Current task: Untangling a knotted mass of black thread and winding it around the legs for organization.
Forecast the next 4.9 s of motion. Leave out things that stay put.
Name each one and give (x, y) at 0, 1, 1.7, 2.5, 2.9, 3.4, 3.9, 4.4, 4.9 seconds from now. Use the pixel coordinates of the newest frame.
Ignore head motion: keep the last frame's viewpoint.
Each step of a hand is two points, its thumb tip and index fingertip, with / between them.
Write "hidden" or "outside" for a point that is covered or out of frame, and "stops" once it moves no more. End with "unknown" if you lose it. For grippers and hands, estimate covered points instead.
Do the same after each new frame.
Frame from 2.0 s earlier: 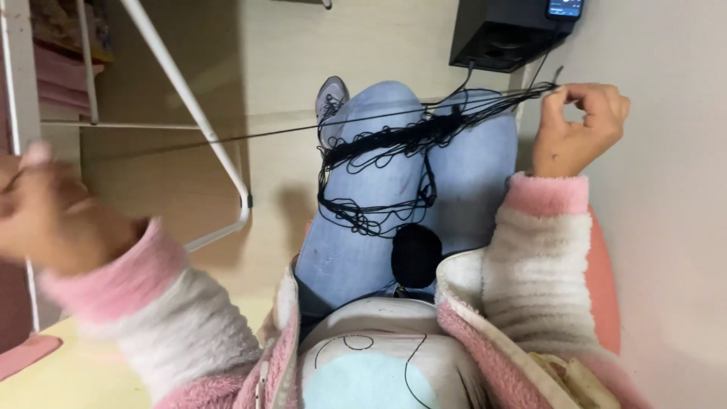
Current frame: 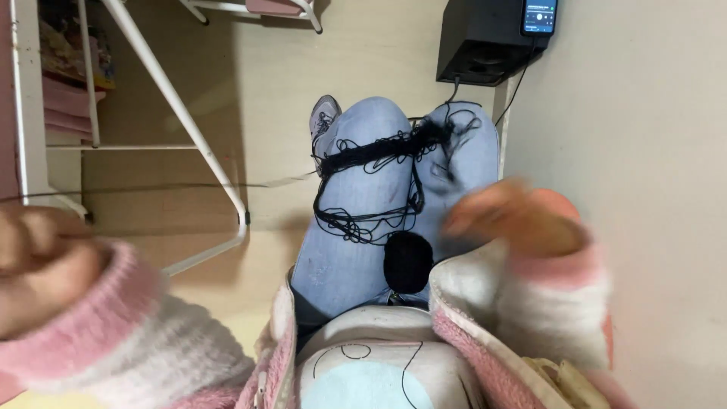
tangled black thread: (398, 145) (423, 195) (438, 173) (472, 159) (468, 161) (476, 158) (480, 151) (468, 163) (544, 154)
left hand: (124, 242)/(89, 267) (370, 176)/(365, 206) (293, 111)/(324, 158) (409, 191)/(417, 159) (388, 190)/(390, 208) (178, 146)/(203, 169) (138, 163)/(155, 172) (352, 154)/(366, 136) (283, 195)/(289, 181)
right hand: (469, 221)/(453, 225) (419, 185)/(418, 168) (413, 181)/(413, 161) (486, 110)/(474, 100) (491, 108)/(483, 97) (522, 93)/(524, 90) (520, 94)/(520, 97) (502, 142)/(494, 141) (564, 151)/(601, 126)

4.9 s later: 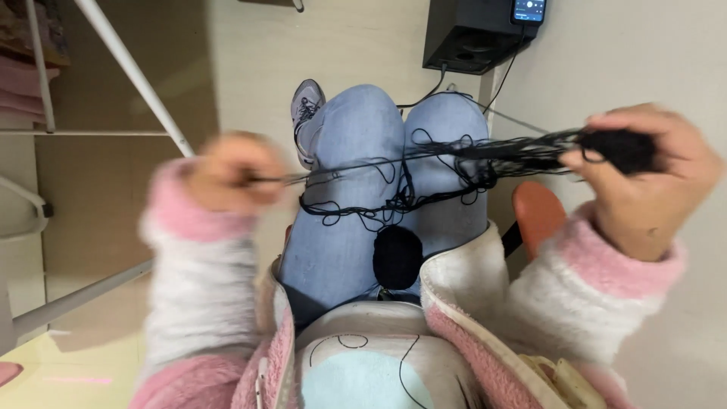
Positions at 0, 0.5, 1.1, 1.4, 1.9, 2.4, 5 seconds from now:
tangled black thread: (545, 153) (653, 201) (463, 173) (392, 214) (67, 230) outside (27, 180)
left hand: (268, 192)/(275, 178) (35, 71)/outside (439, 213)/(414, 139) (322, 205)/(360, 196) outside outside outside
right hand: (563, 150)/(599, 124) outside/(719, 172) (513, 138)/(429, 126) (699, 89)/(649, 64) (710, 12)/(686, 5) (461, 134)/(454, 126) unknown

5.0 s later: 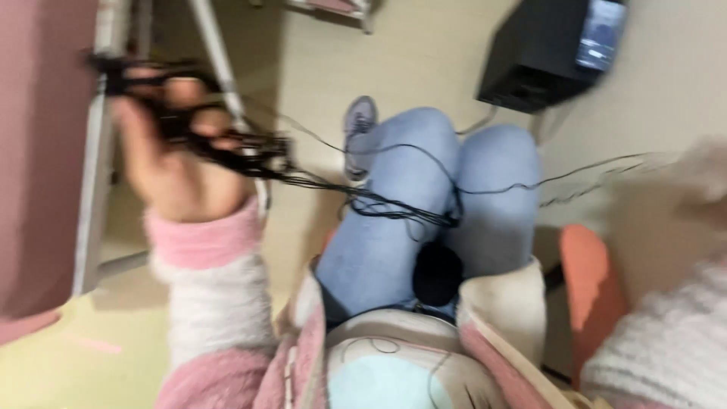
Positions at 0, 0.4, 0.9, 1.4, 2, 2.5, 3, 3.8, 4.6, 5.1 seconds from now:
tangled black thread: (187, 131) (261, 138) (323, 159) (397, 200) (311, 170) (393, 205) (351, 188) (386, 197) (426, 202) (437, 203)
left hand: (125, 112)/(148, 82) (215, 134)/(257, 120) (302, 134)/(317, 154) (384, 185)/(372, 140) (278, 133)/(288, 139) (397, 178)/(399, 188) (338, 158)/(342, 162) (392, 186)/(395, 183) (432, 210)/(445, 177) (461, 215)/(467, 189)

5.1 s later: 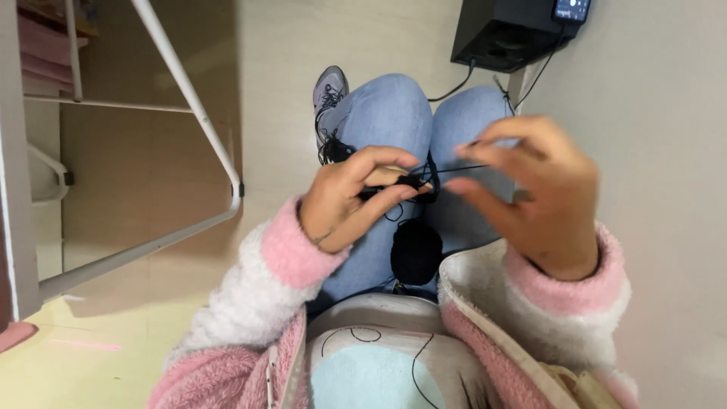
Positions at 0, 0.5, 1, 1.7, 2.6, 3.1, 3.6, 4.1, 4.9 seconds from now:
tangled black thread: (381, 182) (376, 190) (365, 182) (372, 190) (373, 188) (370, 186) (375, 182) (373, 179) (382, 171)
left hand: (409, 191)/(411, 161) (404, 220)/(401, 205) (401, 226)/(396, 212) (408, 248)/(400, 242) (407, 252)/(403, 235) (387, 241)/(377, 229) (391, 228)/(378, 228) (378, 221)/(363, 216) (394, 198)/(390, 201)
right hand: (451, 177)/(463, 155) (438, 215)/(450, 215) (419, 230)/(428, 224) (435, 255)/(460, 228) (415, 262)/(435, 261) (417, 243)/(424, 231) (397, 224)/(404, 230) (407, 221)/(418, 219) (398, 204)/(409, 213)

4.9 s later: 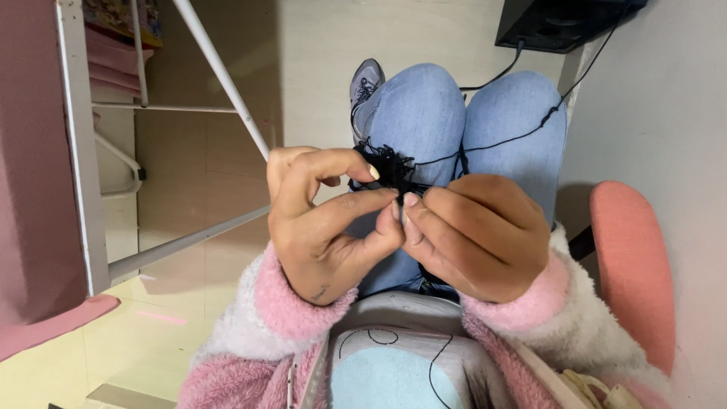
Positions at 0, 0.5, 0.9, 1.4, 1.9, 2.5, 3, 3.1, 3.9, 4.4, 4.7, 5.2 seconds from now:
tangled black thread: (389, 168) (385, 171) (391, 176) (382, 156) (350, 174) (366, 180) (370, 181) (372, 183) (365, 193) (377, 181) (375, 174) (381, 171)
left hand: (399, 196)/(397, 199) (392, 194)/(391, 194) (391, 220)/(397, 147) (368, 160)/(374, 145) (355, 151)/(343, 161) (360, 183)/(357, 170) (354, 178)/(349, 173) (355, 180)/(353, 176) (369, 206)/(367, 207) (394, 211)/(389, 197) (383, 208)/(383, 200) (406, 228)/(391, 219)
right hand: (405, 202)/(417, 211) (408, 199)/(412, 196) (441, 187)/(428, 179) (396, 212)/(377, 179) (644, 124)/(593, 180) (717, 118)/(682, 157) outside/(712, 161) outside/(697, 154) (405, 206)/(395, 206) (417, 208)/(413, 209) (423, 213)/(414, 208) (432, 212)/(437, 203)

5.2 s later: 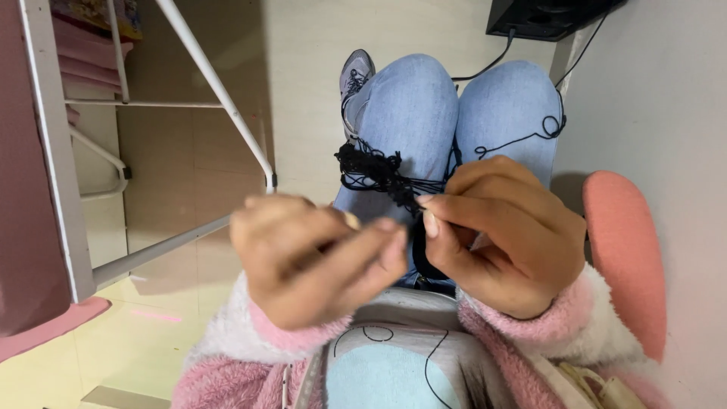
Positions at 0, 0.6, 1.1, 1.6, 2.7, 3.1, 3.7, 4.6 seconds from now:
tangled black thread: (377, 173) (378, 177) (380, 182) (385, 187) (383, 177) (378, 177) (374, 177) (376, 183)
left hand: (404, 232)/(389, 223) (404, 224)/(401, 204) (399, 236)/(394, 218) (395, 232)/(393, 216) (406, 223)/(404, 207) (397, 223)/(399, 215) (398, 223)/(391, 219) (391, 209)/(380, 209)
right hand: (431, 215)/(436, 205) (423, 219)/(425, 218) (411, 236)/(417, 237) (434, 226)/(438, 213) (432, 226)/(430, 213) (430, 222)/(432, 211) (426, 214)/(431, 209) (414, 226)/(425, 230)

